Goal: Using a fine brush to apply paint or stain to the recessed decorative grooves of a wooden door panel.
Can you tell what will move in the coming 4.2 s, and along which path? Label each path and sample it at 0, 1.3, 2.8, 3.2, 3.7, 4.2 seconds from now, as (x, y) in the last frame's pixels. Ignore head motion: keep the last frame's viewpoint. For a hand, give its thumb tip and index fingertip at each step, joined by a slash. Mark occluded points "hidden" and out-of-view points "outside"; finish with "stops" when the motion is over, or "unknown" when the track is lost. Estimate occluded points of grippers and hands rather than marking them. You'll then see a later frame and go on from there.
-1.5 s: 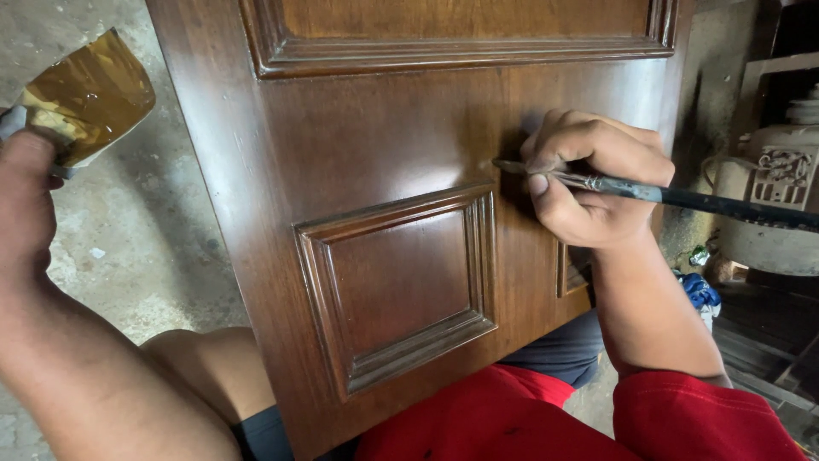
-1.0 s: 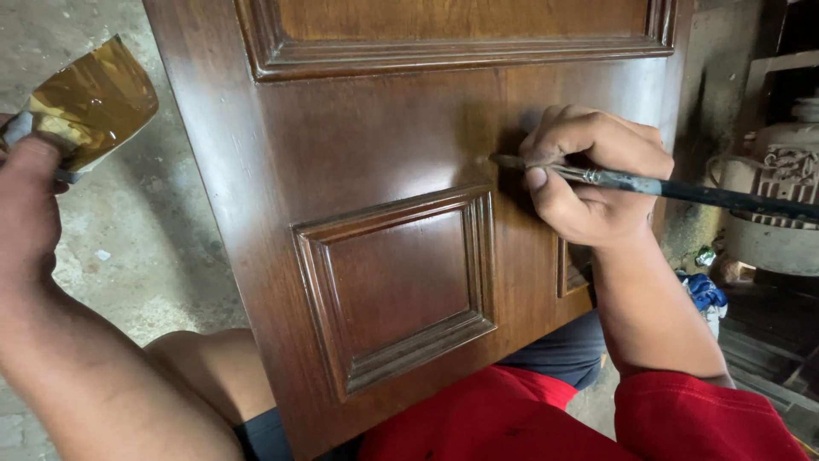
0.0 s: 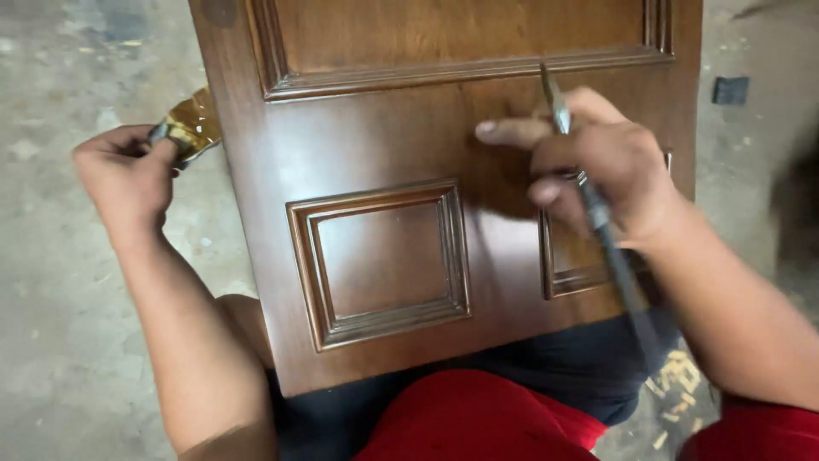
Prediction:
fine paintbrush with long black handle: (604, 230) outside (608, 336) (588, 361) (573, 364) (520, 276)
palette card smeared with brown paint: (192, 127) (95, 242) (347, 428) outside outside outside
left hand: (168, 145)/(171, 135) (65, 277)/(59, 269) (274, 441)/(290, 411) outside outside outside
right hand: (533, 186)/(537, 176) (776, 143)/(775, 119) (365, 411)/(384, 393) (437, 443)/(443, 444) (459, 436)/(462, 439) (427, 388)/(426, 368)

